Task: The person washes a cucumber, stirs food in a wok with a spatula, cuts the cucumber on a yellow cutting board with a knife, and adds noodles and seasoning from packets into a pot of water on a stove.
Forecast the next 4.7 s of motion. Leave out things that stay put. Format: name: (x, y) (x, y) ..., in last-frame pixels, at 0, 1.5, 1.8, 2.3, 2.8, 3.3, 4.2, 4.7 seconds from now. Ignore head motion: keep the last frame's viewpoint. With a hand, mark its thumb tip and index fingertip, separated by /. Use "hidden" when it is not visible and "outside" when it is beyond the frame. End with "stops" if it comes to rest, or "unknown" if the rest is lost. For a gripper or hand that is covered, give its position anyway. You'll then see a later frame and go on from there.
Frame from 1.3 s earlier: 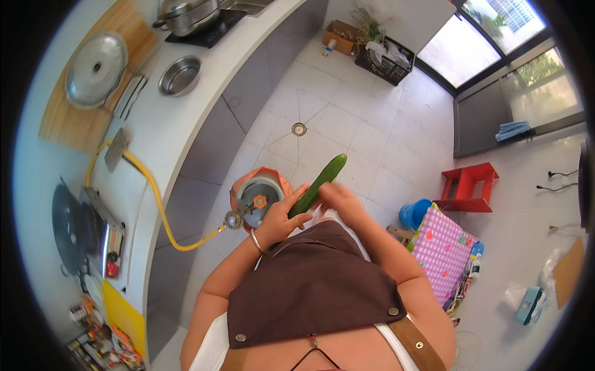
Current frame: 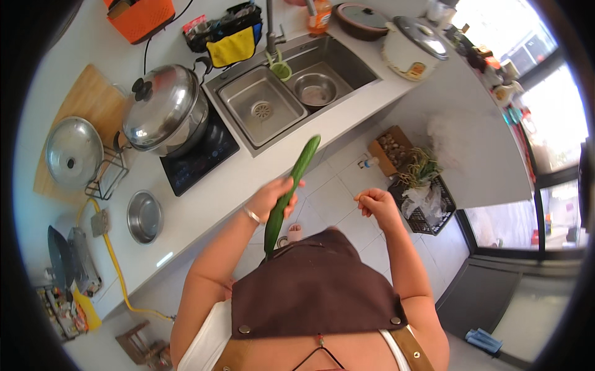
long green cucumber: (289, 190) (309, 100) (310, 105) (297, 112) (312, 88) (320, 86) (305, 108) (317, 97)
left hand: (289, 179)/(302, 186) (315, 98)/(309, 105) (317, 98)/(309, 104) (290, 101)/(301, 105) (319, 103)/(314, 104) (322, 104)/(320, 106) (297, 101)/(311, 110) (327, 102)/(316, 105)
right hand: (361, 198)/(356, 200) (304, 92)/(304, 94) (296, 98)/(293, 100) (307, 100)/(307, 102) (308, 96)/(304, 99) (310, 95)/(312, 97) (308, 99)/(306, 100) (307, 94)/(307, 95)

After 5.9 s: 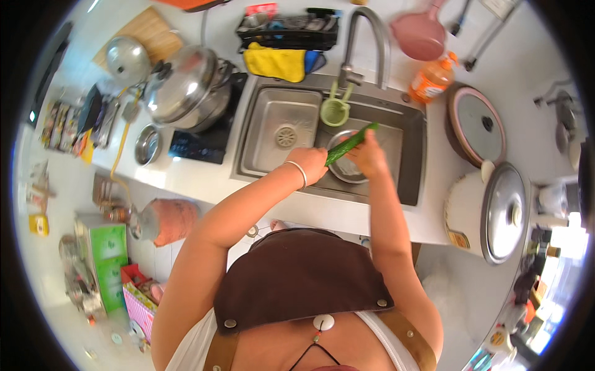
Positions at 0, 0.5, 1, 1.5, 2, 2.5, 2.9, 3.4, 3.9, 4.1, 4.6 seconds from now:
long green cucumber: (338, 151) (292, 177) (188, 218) (120, 262) (112, 291) (96, 262) (96, 247) (92, 198) (94, 146) stops
left hand: (326, 170)/(320, 161) (282, 192)/(275, 186) (189, 240)/(187, 229) (118, 262)/(123, 258) (118, 297)/(115, 298) (99, 271)/(95, 270) (99, 256)/(96, 258) (93, 207)/(90, 207) (94, 155)/(92, 155) (94, 151)/(92, 150) (94, 149)/(93, 148)
right hand: (370, 131)/(354, 134) (364, 186)/(369, 181) (257, 192)/(261, 185) (201, 198)/(206, 192) (111, 229)/(112, 227) (86, 243)/(86, 238) (95, 195)/(97, 190) (76, 138)/(75, 131) (73, 117)/(74, 117) (76, 106)/(77, 107) (73, 107)/(77, 102)

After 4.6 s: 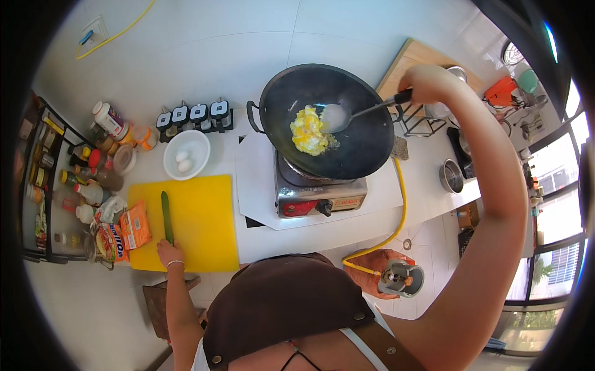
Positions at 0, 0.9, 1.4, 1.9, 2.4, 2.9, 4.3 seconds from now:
metal spatula with black handle: (367, 110) (377, 133) (363, 128) (367, 144) (353, 107) (364, 135) (368, 163)
yellow scrambled egg: (309, 131) (308, 122) (313, 123) (306, 123) (308, 120) (313, 136) (321, 136)
right hand: (420, 104)/(408, 96) (424, 124)/(411, 119) (400, 124)/(389, 117) (406, 138)/(395, 133) (388, 109)/(379, 103) (405, 129)/(392, 122) (376, 233)/(379, 205)

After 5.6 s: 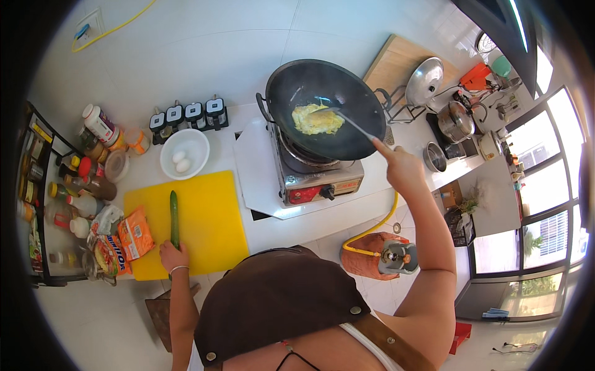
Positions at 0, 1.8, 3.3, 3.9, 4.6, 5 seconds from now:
metal spatula with black handle: (353, 124) (359, 120) (357, 114) (349, 104) (354, 112) (374, 134)
yellow scrambled egg: (316, 119) (305, 114) (302, 111) (295, 113) (313, 104) (310, 107)
right hand: (395, 164)/(376, 141) (408, 144)/(383, 129) (401, 138)/(388, 126) (391, 110)/(390, 106) (405, 118)/(390, 113) (414, 131)/(405, 126)

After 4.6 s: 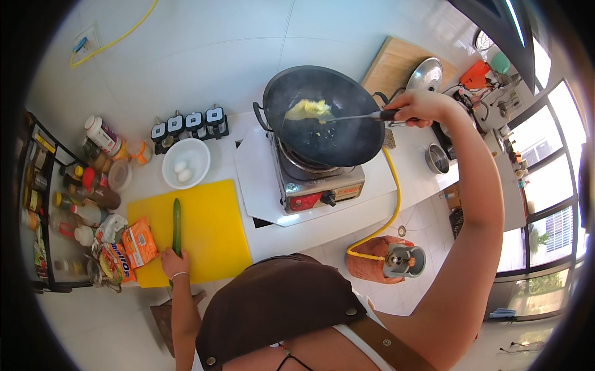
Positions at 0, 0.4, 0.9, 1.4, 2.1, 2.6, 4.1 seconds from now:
metal spatula with black handle: (351, 117) (373, 138) (348, 112) (371, 152) (348, 122) (355, 130) (368, 143)
yellow scrambled egg: (310, 110) (308, 114) (299, 112) (312, 126) (310, 114) (316, 122) (322, 130)
right hand: (402, 121)/(387, 116) (412, 134)/(403, 129) (385, 112)/(373, 105) (417, 145)/(405, 140) (383, 124)/(375, 117) (393, 125)/(383, 120) (398, 194)/(387, 167)

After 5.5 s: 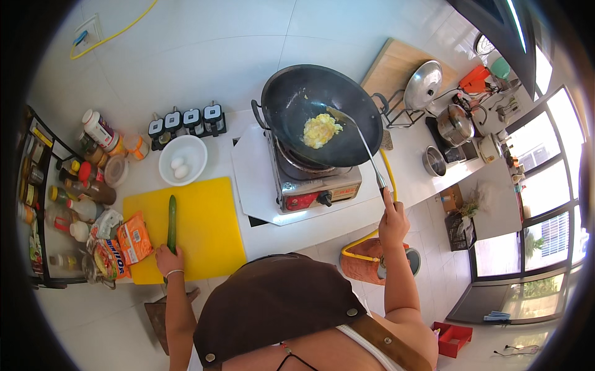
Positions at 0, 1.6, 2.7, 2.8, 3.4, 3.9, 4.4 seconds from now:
metal spatula with black handle: (367, 148) (351, 134) (386, 130) (379, 132) (345, 133) (366, 131) (343, 100)
yellow scrambled egg: (321, 130) (315, 130) (316, 129) (316, 129) (308, 126) (307, 114) (305, 103)
right hand: (390, 212)/(387, 189) (395, 166)/(377, 146) (425, 134)/(424, 135) (417, 131)/(418, 131) (383, 126)/(391, 126) (407, 119)/(402, 116) (381, 99)/(376, 93)

